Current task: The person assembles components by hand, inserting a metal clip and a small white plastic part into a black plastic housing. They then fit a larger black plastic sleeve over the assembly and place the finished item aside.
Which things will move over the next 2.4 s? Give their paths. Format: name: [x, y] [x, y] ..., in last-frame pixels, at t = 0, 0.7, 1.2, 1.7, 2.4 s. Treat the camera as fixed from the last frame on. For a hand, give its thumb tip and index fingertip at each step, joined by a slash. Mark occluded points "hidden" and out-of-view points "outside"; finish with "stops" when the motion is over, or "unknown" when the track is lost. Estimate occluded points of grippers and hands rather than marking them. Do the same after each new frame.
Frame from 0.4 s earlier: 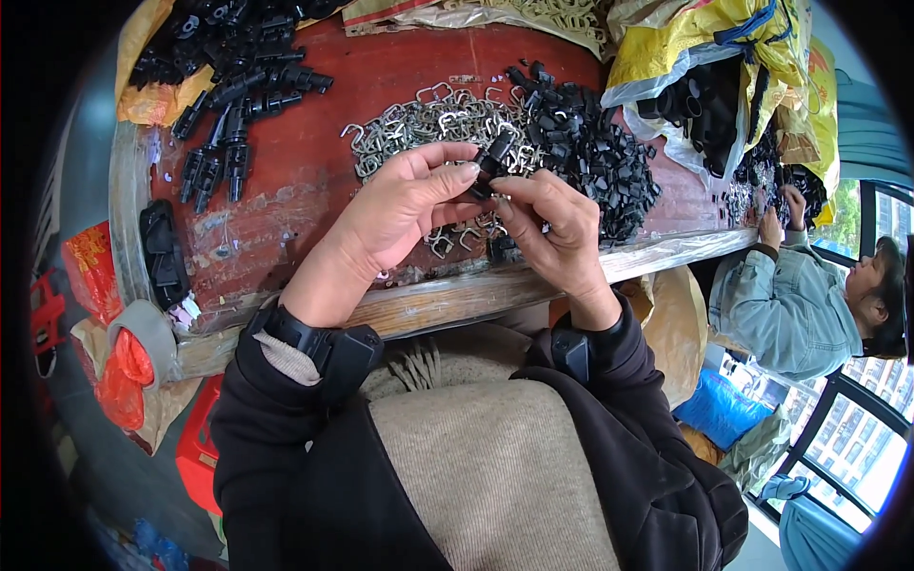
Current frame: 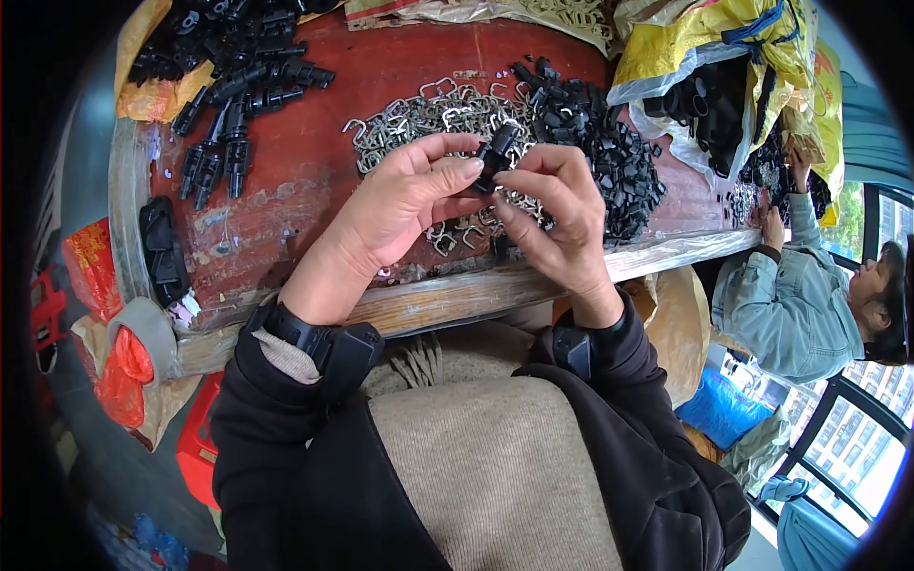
black plastic housing: [494, 157] [489, 158] [494, 157] [439, 137] [454, 156]
left hand: [472, 160]/[482, 143] [472, 166]/[479, 144] [475, 165]/[479, 142] [426, 145]/[423, 116] [448, 167]/[444, 125]
right hand: [506, 203]/[510, 174] [467, 221]/[486, 170] [483, 217]/[500, 173] [489, 179]/[503, 173] [492, 173]/[496, 156]

